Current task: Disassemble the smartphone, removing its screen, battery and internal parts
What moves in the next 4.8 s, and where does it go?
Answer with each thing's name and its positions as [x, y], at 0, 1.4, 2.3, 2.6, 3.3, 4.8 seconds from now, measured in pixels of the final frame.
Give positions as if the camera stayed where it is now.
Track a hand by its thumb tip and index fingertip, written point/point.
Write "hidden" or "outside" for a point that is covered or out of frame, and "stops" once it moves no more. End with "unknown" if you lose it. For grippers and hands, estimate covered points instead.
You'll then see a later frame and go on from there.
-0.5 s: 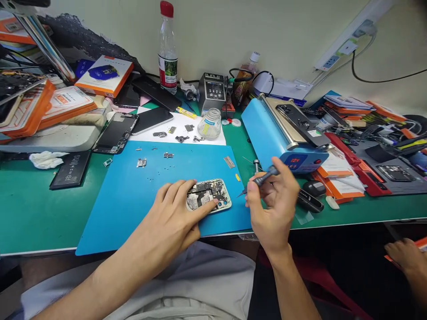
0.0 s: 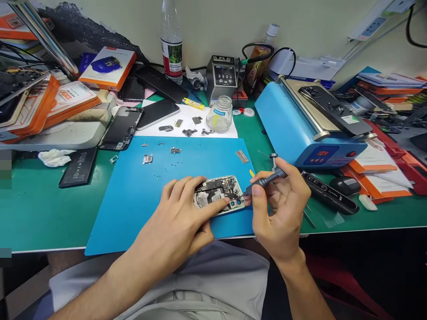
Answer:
silver precision screwdriver: [264, 182] [265, 184] [271, 185] [262, 186] [259, 190] [265, 195]
left hand: [202, 214]/[227, 199] [235, 195]/[230, 198] [221, 211]/[224, 193] [209, 209]/[227, 211] [216, 212]/[227, 215] [233, 218]/[229, 213]
right hand: [251, 189]/[276, 159] [249, 190]/[277, 163] [269, 180]/[286, 156] [255, 185]/[272, 160] [245, 193]/[265, 167] [250, 200]/[277, 172]

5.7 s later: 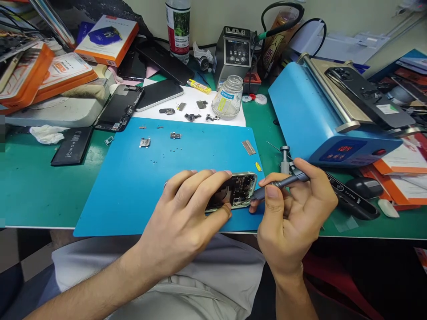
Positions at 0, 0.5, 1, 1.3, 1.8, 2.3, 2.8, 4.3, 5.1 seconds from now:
opened smartphone chassis: [225, 191] [226, 192] [228, 192] [227, 192] [226, 192] [226, 192] [225, 191] [211, 190] [211, 190]
silver precision screwdriver: [275, 187] [275, 185] [276, 187] [276, 186] [289, 189] [280, 187] [275, 180] [310, 185] [307, 187]
left hand: [226, 206]/[229, 209] [226, 207]/[229, 209] [226, 208]/[231, 208] [229, 208]/[229, 208] [227, 206]/[227, 210] [227, 207]/[227, 210] [226, 208]/[227, 211] [213, 121]/[208, 126] [193, 138]/[197, 142]
right hand: [263, 185]/[295, 158] [263, 185]/[294, 156] [264, 197]/[293, 161] [255, 190]/[299, 162] [271, 185]/[308, 161] [262, 183]/[296, 159] [256, 185]/[283, 151] [313, 184]/[350, 164] [311, 183]/[346, 161]

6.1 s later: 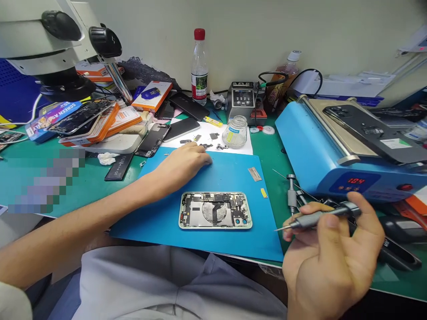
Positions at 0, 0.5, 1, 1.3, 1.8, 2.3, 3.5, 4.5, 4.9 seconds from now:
silver precision screwdriver: [317, 219] [279, 196] [271, 190] stops
dark gray screwdriver with ringed grip: hidden hidden [314, 218] [314, 218] [273, 198] hidden [245, 203] [262, 204] [263, 203]
left hand: [202, 161]/[208, 165] [218, 192]/[219, 187] [218, 229]/[226, 200] [217, 228]/[229, 214] [217, 227]/[227, 219] [215, 226]/[227, 217] [219, 230]/[229, 216] [222, 214]/[225, 215] [222, 214]/[224, 217]
right hand: [326, 209]/[356, 191] [278, 195]/[278, 176] [315, 217]/[322, 217] [313, 218]/[318, 204] [262, 199]/[269, 191] unknown

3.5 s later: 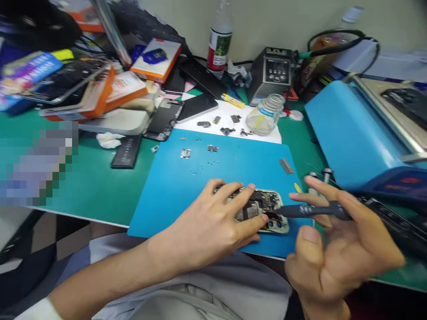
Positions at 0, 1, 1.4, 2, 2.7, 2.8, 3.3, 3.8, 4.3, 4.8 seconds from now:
opened smartphone chassis: [254, 211] [252, 210] [252, 210] [252, 211] [251, 211] [246, 211] stops
dark gray screwdriver with ringed grip: [309, 211] [331, 212] [329, 210] [323, 213] [327, 227] [297, 229] [335, 213] [281, 178] [344, 196] [383, 205]
small black phone component: hidden hidden hidden hidden hidden [276, 208] [293, 202] [261, 172] stops
left hand: [258, 232]/[265, 215] [262, 215]/[261, 214] [261, 215]/[259, 215] [268, 209]/[267, 210] [256, 200]/[260, 205] [253, 202]/[256, 208] [229, 180]/[228, 186] [240, 169]/[238, 172] [256, 165]/[251, 165] [258, 171]/[259, 172]
right hand: [289, 212]/[324, 180] [301, 207]/[362, 189] [304, 207]/[358, 187] [313, 218]/[339, 188] [300, 213]/[305, 188] [283, 219]/[277, 201] [296, 199]/[296, 203] [270, 175]/[264, 175] [328, 184]/[320, 176] [357, 185]/[349, 180]

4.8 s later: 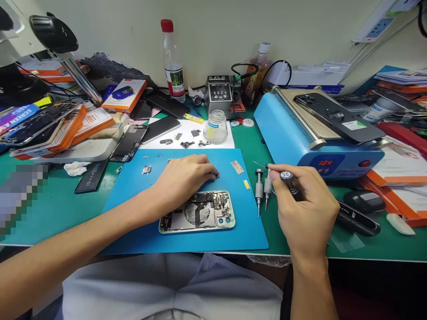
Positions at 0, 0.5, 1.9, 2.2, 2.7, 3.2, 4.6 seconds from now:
silver precision screwdriver: [259, 191] [259, 191] [259, 191] [259, 191] [257, 173] [254, 187] [267, 190]
dark gray screwdriver with ringed grip: [290, 184] [295, 186] [301, 203] [287, 201] hidden hidden hidden
small black phone component: [216, 175] [217, 176] [218, 159] stops
left hand: [211, 173]/[215, 174] [212, 174]/[215, 175] [213, 154]/[215, 157] [207, 155]/[207, 159] [200, 232]/[205, 196] [194, 229]/[207, 207] [195, 228]/[204, 199]
right hand: [273, 172]/[267, 168] [277, 171]/[272, 169] [318, 193]/[311, 182] [287, 183]/[279, 187] [251, 171]/[257, 171] [252, 189]/[256, 182] [270, 192]/[286, 174]

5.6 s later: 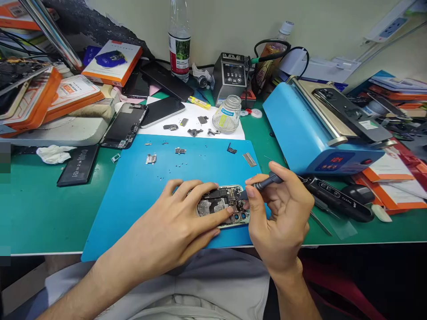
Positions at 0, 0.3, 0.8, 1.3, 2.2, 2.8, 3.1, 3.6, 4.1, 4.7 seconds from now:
silver precision screwdriver: [260, 186] [258, 189] [263, 196] [270, 195] [259, 197] [264, 202] [269, 194] [312, 195] [304, 194] [292, 180]
left hand: [215, 224]/[233, 210] [216, 224]/[233, 209] [217, 227]/[222, 204] [216, 224]/[223, 205] [217, 226]/[225, 207] [224, 199]/[226, 196] [232, 201]/[229, 199] [206, 143]/[197, 151] [207, 141]/[208, 144] [200, 217]/[198, 189]
right hand: [246, 189]/[273, 163] [245, 195]/[268, 170] [248, 193]/[270, 168] [252, 191]/[284, 168] [256, 202]/[260, 175] [259, 204]/[263, 178] [251, 195]/[280, 166] [308, 186]/[339, 167] [304, 187]/[320, 166] [280, 176]/[278, 160]

